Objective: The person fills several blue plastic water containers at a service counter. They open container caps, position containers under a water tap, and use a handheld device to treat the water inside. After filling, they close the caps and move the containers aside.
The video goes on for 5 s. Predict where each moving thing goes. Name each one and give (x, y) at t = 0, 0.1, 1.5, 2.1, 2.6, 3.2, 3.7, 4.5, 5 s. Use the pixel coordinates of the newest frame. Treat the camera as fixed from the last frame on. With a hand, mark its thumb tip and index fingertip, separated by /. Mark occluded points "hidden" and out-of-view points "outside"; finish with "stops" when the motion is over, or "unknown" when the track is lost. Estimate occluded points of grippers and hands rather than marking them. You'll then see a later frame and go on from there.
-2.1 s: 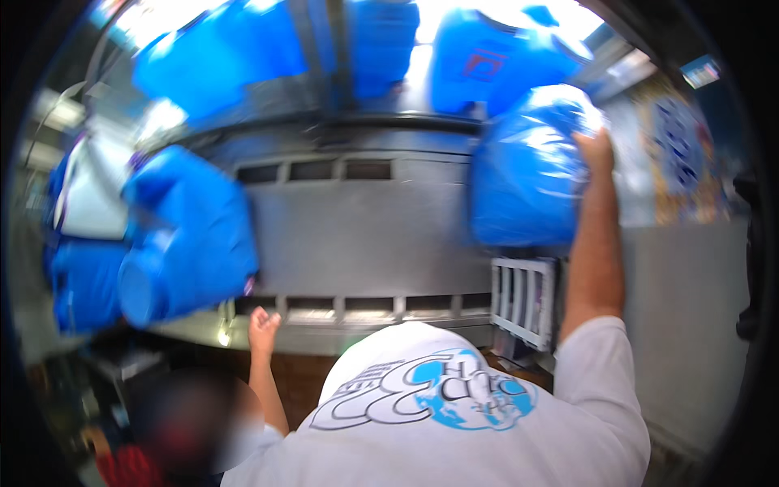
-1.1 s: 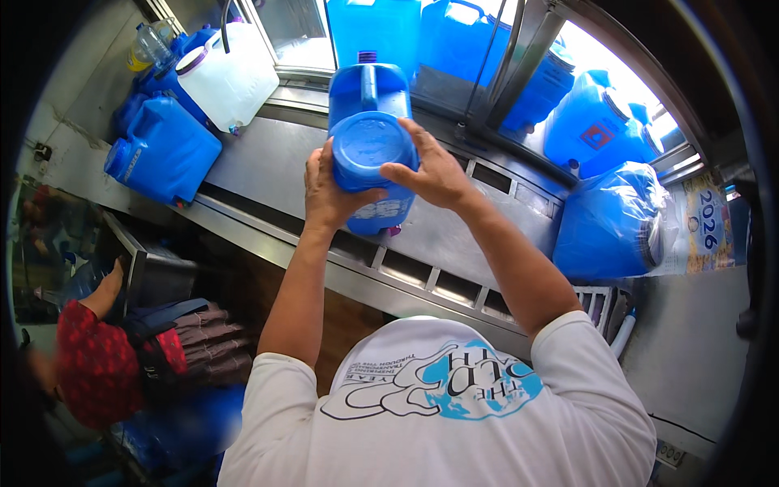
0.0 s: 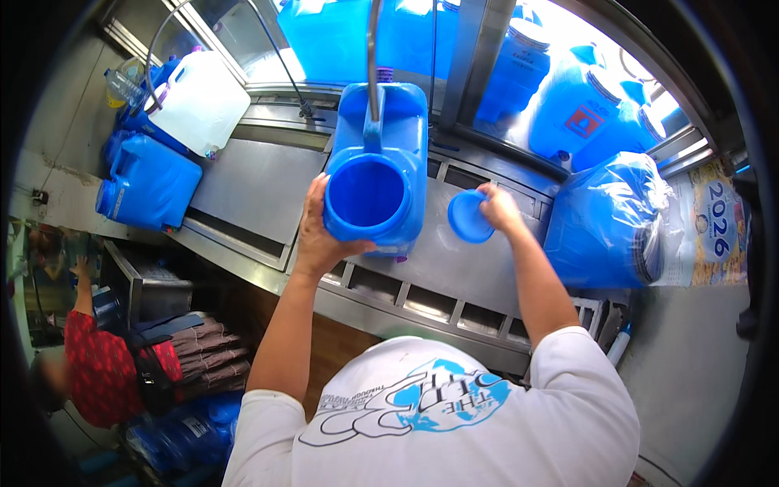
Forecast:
blue plastic water container: (380, 170) (379, 168) (394, 178) (398, 183) (403, 182) (395, 177) stops
round blue screw cap: (471, 215) (464, 223) (457, 235) stops
white heat gun with blue tip: (618, 347) (618, 347) (618, 347) (618, 347) (613, 349) (514, 318) (498, 188) (484, 122) (483, 115)
left hand: (372, 249)/(326, 177) (370, 250)/(325, 176) (384, 250)/(345, 176) (378, 224)/(350, 163) (381, 220)/(353, 159) (373, 82)/(369, 62) (417, 81)/(424, 73) (410, 86)/(413, 76) (411, 86)/(411, 72)
right hand: (481, 205)/(477, 189) (468, 213)/(468, 197) (449, 281)/(452, 286) (572, 364)/(586, 361) (599, 353)/(604, 354) (521, 351)/(521, 326) (528, 226)/(510, 197) (501, 147)/(506, 129) (501, 138)/(507, 121)

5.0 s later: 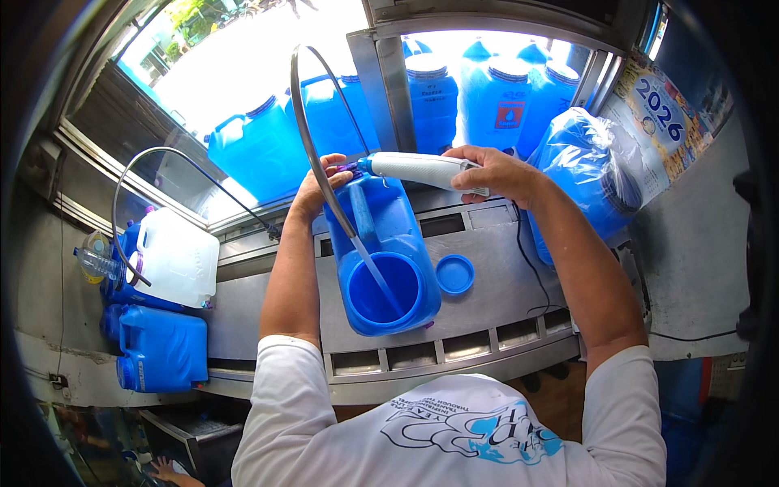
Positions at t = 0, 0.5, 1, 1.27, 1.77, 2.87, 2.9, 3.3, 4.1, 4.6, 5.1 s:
white heat gun with blue tip: (424, 170) (427, 171) (427, 171) (425, 171) (419, 158) (413, 171) (412, 171) (408, 154) (515, 300) (490, 330) (473, 328)
left hand: (350, 173)/(343, 158) (338, 179)/(337, 154) (338, 180)/(338, 153) (338, 180)/(338, 153) (339, 179)/(342, 154) (343, 181)/(342, 158) (343, 180)/(342, 157) (340, 173)/(343, 153) (375, 331)/(379, 334) (405, 314)/(419, 313) (406, 310)/(419, 310)
right hand: (449, 185)/(445, 163) (451, 188)/(447, 165) (454, 186)/(446, 162) (453, 186)/(445, 162) (443, 170)/(438, 150) (445, 182)/(436, 159) (444, 181)/(436, 158) (431, 168)/(429, 146) (528, 314)/(524, 296) (502, 342)/(497, 329) (483, 339)/(478, 325)

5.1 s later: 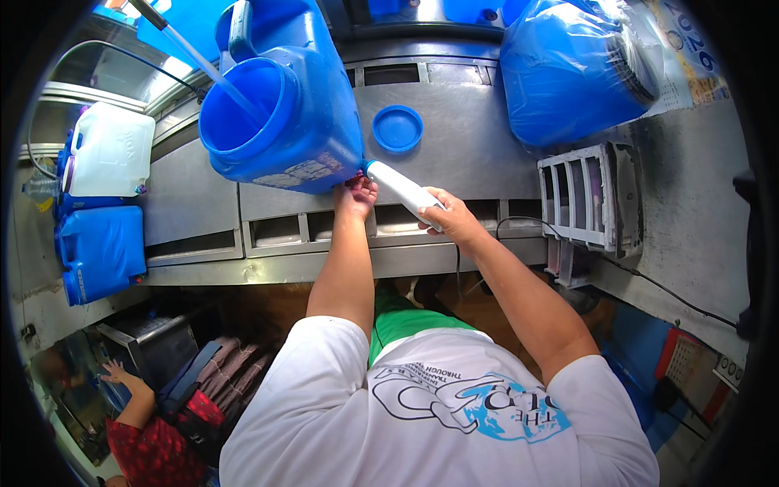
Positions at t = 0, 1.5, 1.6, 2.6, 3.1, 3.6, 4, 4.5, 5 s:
white heat gun with blue tip: (405, 192) (397, 213) (397, 214) (356, 214) (497, 207) (636, 222) (631, 205) (642, 197) hidden
left hand: (339, 172)/(354, 172) (327, 198)/(334, 202) (320, 207)/(327, 211) (270, 233)/(271, 229) (221, 87)/(212, 69) outside/(261, 2) outside/(272, 2) outside outside
right hand: (421, 211)/(419, 194) (418, 227)/(413, 213) (414, 232)/(410, 217) (359, 248)/(380, 220) (517, 246)/(519, 220) (635, 257)/(641, 239) (629, 235)/(634, 224) (635, 208)/(653, 203) (611, 49)/(633, 45)

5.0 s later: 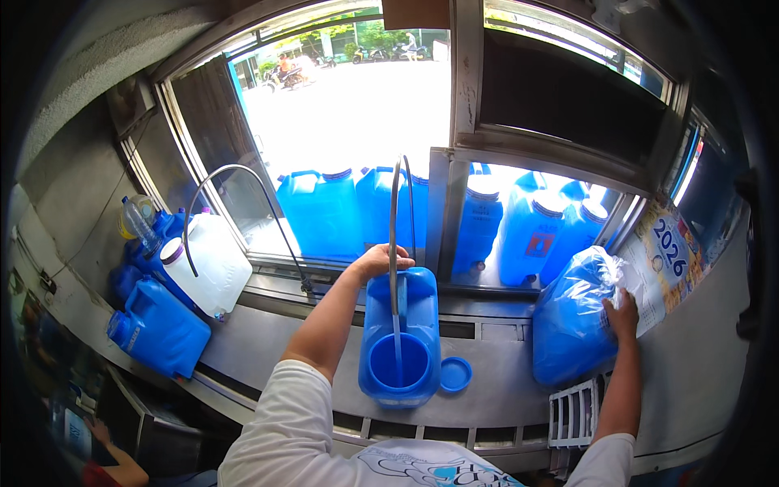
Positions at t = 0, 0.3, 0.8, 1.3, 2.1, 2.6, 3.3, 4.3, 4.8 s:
left hand: (411, 265)/(406, 256) (409, 264)/(406, 257) (411, 265)/(405, 254) (392, 257)/(393, 251) (395, 262)/(395, 256) (395, 265)/(389, 258) (390, 265)/(390, 258) (387, 264)/(385, 254) (387, 259)/(382, 256)
right hand: (605, 302)/(623, 288) (600, 302)/(619, 290) (601, 305)/(619, 290) (599, 297)/(618, 292) (609, 296)/(624, 291) (596, 274)/(609, 270) (602, 275)/(615, 271) (599, 269)/(611, 264) (599, 267)/(612, 263)

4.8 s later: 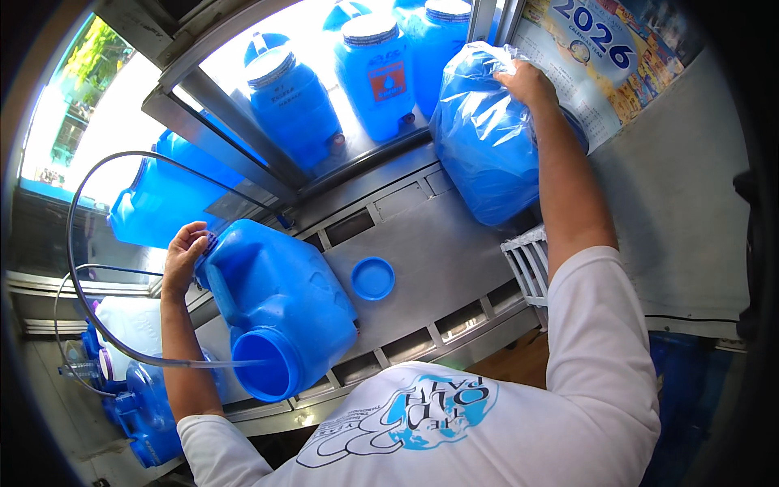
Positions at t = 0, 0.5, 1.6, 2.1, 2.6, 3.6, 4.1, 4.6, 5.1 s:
blue plastic water container: (278, 308) (278, 308) (278, 308) (275, 318) (281, 323) (293, 311) (283, 301) stops
left hand: (205, 237)/(206, 231) (224, 228)/(196, 258) (166, 262)/(188, 253) (294, 367)/(238, 336) (305, 356)/(242, 330) (273, 344)/(226, 315) (239, 354)/(217, 331) (238, 358)/(213, 338) (237, 359)/(214, 341)
right hand: (495, 73)/(513, 61) (497, 72)/(515, 59) (488, 54)/(515, 35) (304, 316)/(309, 276) (307, 299)/(322, 276) (573, 331)/(573, 323) (553, 334)/(548, 331) (539, 311)/(547, 323) (540, 323)/(540, 320)

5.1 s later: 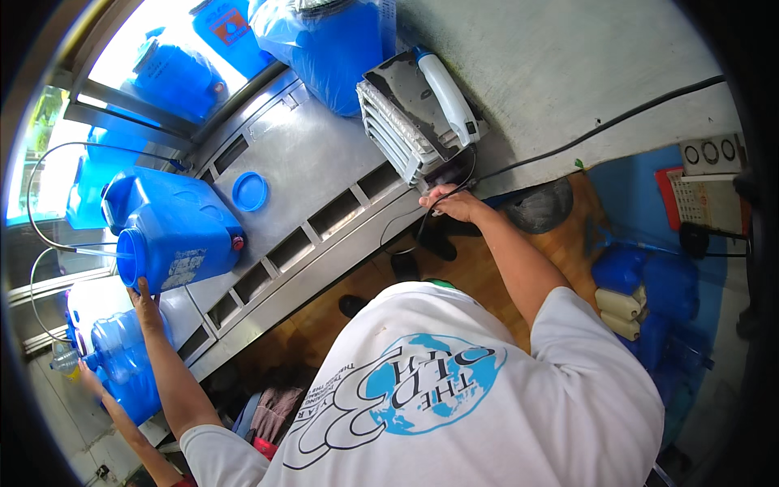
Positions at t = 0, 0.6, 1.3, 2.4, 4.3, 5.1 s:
blue plastic water container: (173, 229) (172, 229) (174, 230) (176, 212) (173, 225) (171, 221)
purple and white plastic seal: hidden hidden hidden (328, 268) (368, 120) (366, 116)
left hand: (136, 277)/(131, 274) (136, 278)/(131, 278) (137, 277)/(133, 280) (164, 246)/(147, 254) (168, 257)/(139, 266) (169, 252)/(135, 266)
right hand: (419, 202)/(432, 204) (467, 192)/(464, 192) (459, 176)/(462, 178) (342, 233)/(336, 226) (371, 94)/(372, 91) (372, 90)/(371, 87)

